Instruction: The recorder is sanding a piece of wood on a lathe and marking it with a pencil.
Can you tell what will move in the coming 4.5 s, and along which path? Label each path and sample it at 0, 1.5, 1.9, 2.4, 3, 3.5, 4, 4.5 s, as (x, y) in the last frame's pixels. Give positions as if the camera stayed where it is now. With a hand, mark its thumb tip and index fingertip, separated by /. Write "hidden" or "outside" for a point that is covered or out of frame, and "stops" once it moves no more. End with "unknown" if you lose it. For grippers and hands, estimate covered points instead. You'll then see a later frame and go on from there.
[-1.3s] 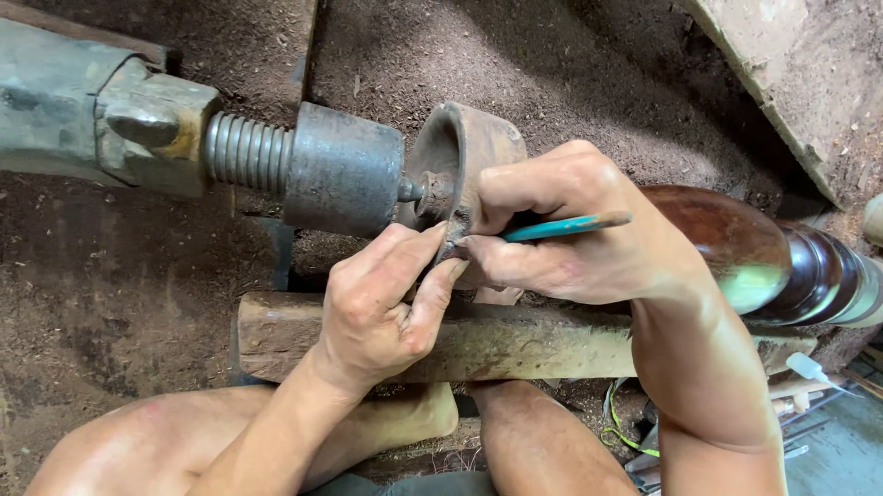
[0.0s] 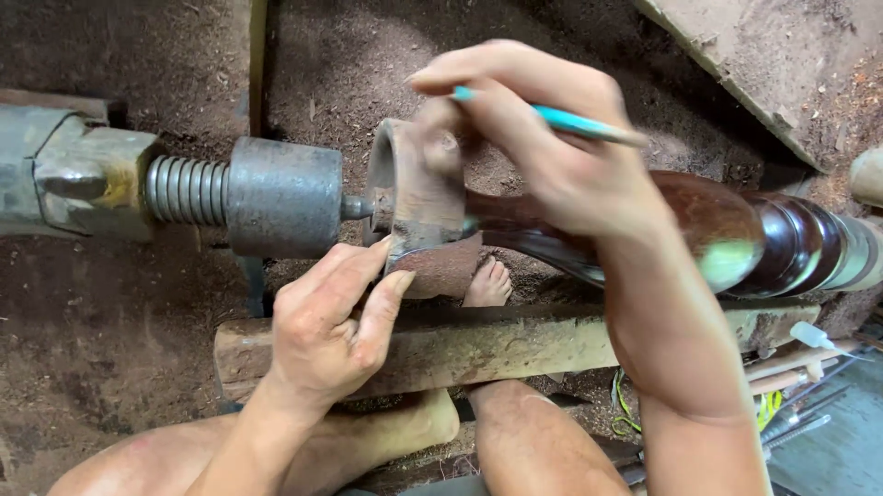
teal pencil: (552, 117) (434, 151) (572, 179) (564, 181) (582, 168) (560, 179) (660, 310) (528, 295)
leaf-shaped sandpaper piece: (439, 269) (352, 257) (420, 217) (425, 211) (423, 207) (420, 207) (423, 212) (421, 216)
glossy turned wooden vase: (683, 234) (684, 226) (694, 222) (702, 223) (708, 205) (703, 199) (667, 219) (667, 219)
left hand: (399, 272)/(392, 239) (338, 257)/(347, 253) (405, 214)/(399, 220) (416, 205)/(403, 216) (415, 206)/(401, 217) (413, 206)/(402, 212) (413, 208)/(394, 216) (408, 231)/(431, 196)
right hand: (456, 110)/(433, 110) (393, 138)/(402, 119) (492, 212)/(533, 153) (486, 222)/(527, 162) (507, 196)/(541, 161) (478, 208)/(535, 169) (557, 255)/(545, 231) (472, 280)/(491, 272)

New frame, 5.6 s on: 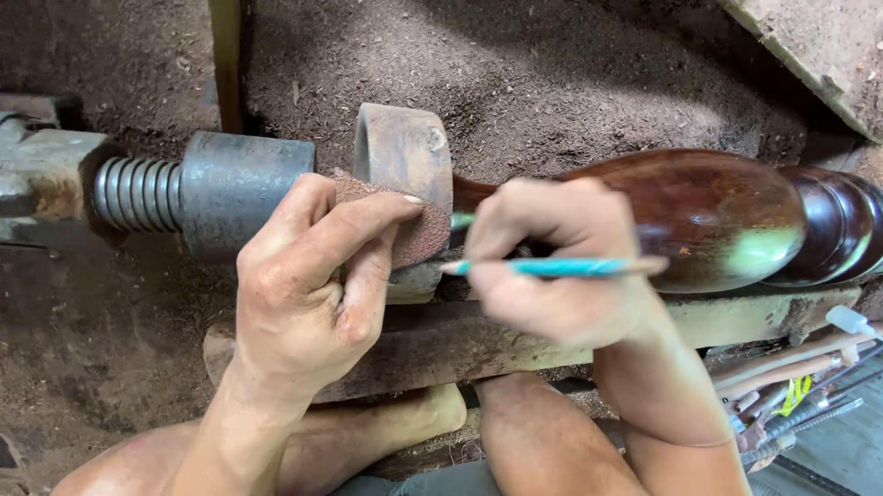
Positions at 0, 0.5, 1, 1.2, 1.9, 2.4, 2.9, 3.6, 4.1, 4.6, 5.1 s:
teal pencil: (555, 267) (611, 125) (369, 124) (569, 139) (494, 274) (505, 287) (531, 337) (386, 122) (593, 294) (545, 292) (519, 301)
leaf-shaped sandpaper piece: (393, 223) (398, 223) (383, 252) (393, 261) (376, 269) (377, 268) (381, 262) (179, 283) (432, 271) (443, 248) (422, 259)
glossy turned wooden vase: (683, 220) (683, 220) (718, 222) (736, 244) (678, 249) (678, 249) (678, 249) (681, 231) stops
left hand: (379, 234)/(405, 198) (379, 233)/(408, 198) (367, 239)/(367, 216) (378, 259)/(349, 210) (380, 268)/(368, 245) (376, 266)/(363, 244) (370, 261)/(360, 240) (152, 300)/(130, 263) (431, 290)/(421, 245) (327, 256)/(342, 238) (366, 271)/(353, 253)
right hand: (481, 255)/(495, 260) (540, 81)/(527, 66) (317, 112)/(325, 115) (473, 65)/(427, 46) (424, 256)/(450, 252) (432, 263)/(457, 261) (478, 304)/(493, 312) (330, 126)/(347, 145) (460, 324)/(491, 260) (469, 275)/(520, 257) (445, 276)/(494, 264)

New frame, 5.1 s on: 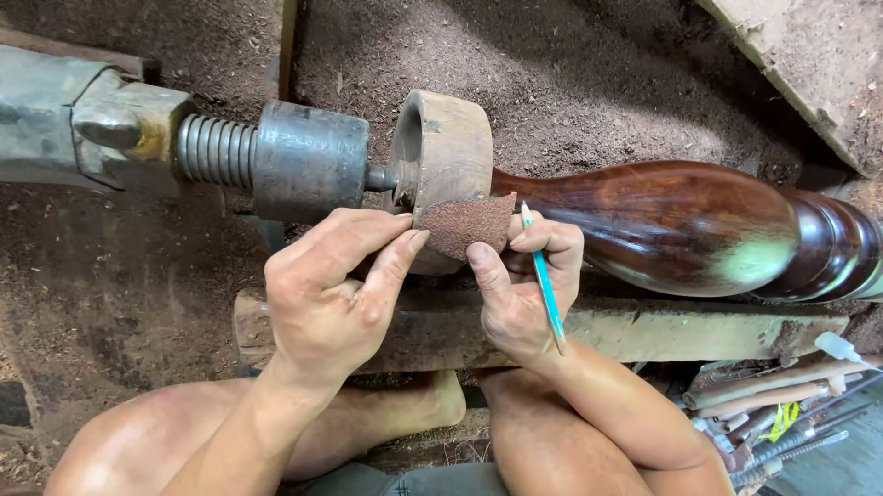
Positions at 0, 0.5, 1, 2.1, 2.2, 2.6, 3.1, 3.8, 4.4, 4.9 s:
teal pencil: (544, 278) (543, 277) (532, 292) (540, 298) (540, 300) (542, 294) (554, 293) (586, 336) (526, 355) (488, 337)
leaf-shaped sandpaper piece: (466, 226) (465, 223) (451, 237) (458, 243) (459, 245) (459, 245) (454, 247) (104, 352) stops
glossy turned wooden vase: (683, 229) (683, 229) (683, 229) (683, 229) (683, 229) (683, 229) (683, 229) (683, 229) (685, 251) (672, 251)
left hand: (414, 235)/(405, 217) (415, 234)/(407, 219) (420, 246)/(407, 237) (425, 250)/(412, 246) (422, 251)/(411, 248) (419, 247)/(406, 259) (398, 245)/(394, 259) (462, 254)/(394, 170) (477, 275)/(380, 217) (449, 269)/(406, 218)
right hand: (476, 253)/(522, 243) (470, 251)/(520, 245) (464, 263)/(510, 257) (468, 270)/(512, 261) (467, 270)/(512, 262) (469, 269)/(511, 257) (495, 269)/(525, 246) (552, 307)/(572, 286) (488, 315)/(505, 307) (440, 287)/(459, 299)

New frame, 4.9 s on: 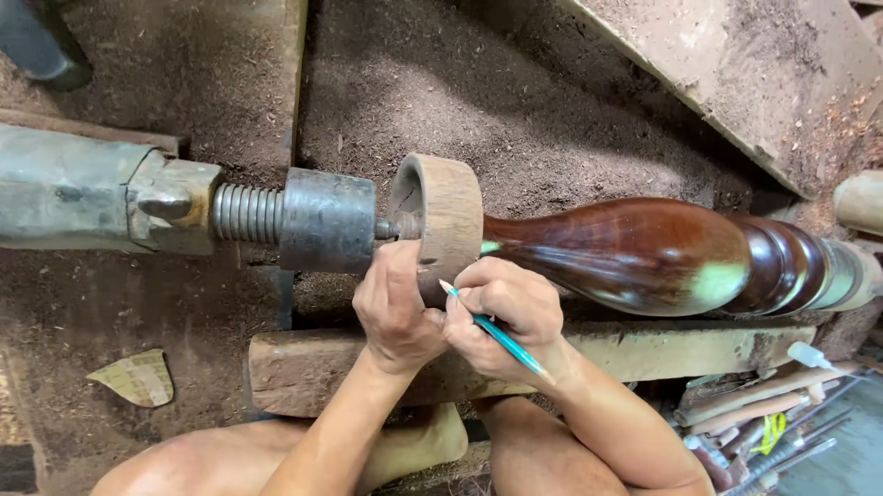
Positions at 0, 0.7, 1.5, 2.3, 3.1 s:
teal pencil: (497, 333) (554, 300) (505, 322) (507, 307) (552, 295)
left hand: (456, 280)/(416, 236) (458, 273)/(408, 234) (464, 272)/(415, 216) (464, 283)/(416, 234) (462, 290)/(410, 249)
right hand: (450, 293)/(469, 302) (513, 274)/(533, 272) (457, 285)/(478, 291) (458, 273)/(485, 281) (507, 268)/(524, 270)

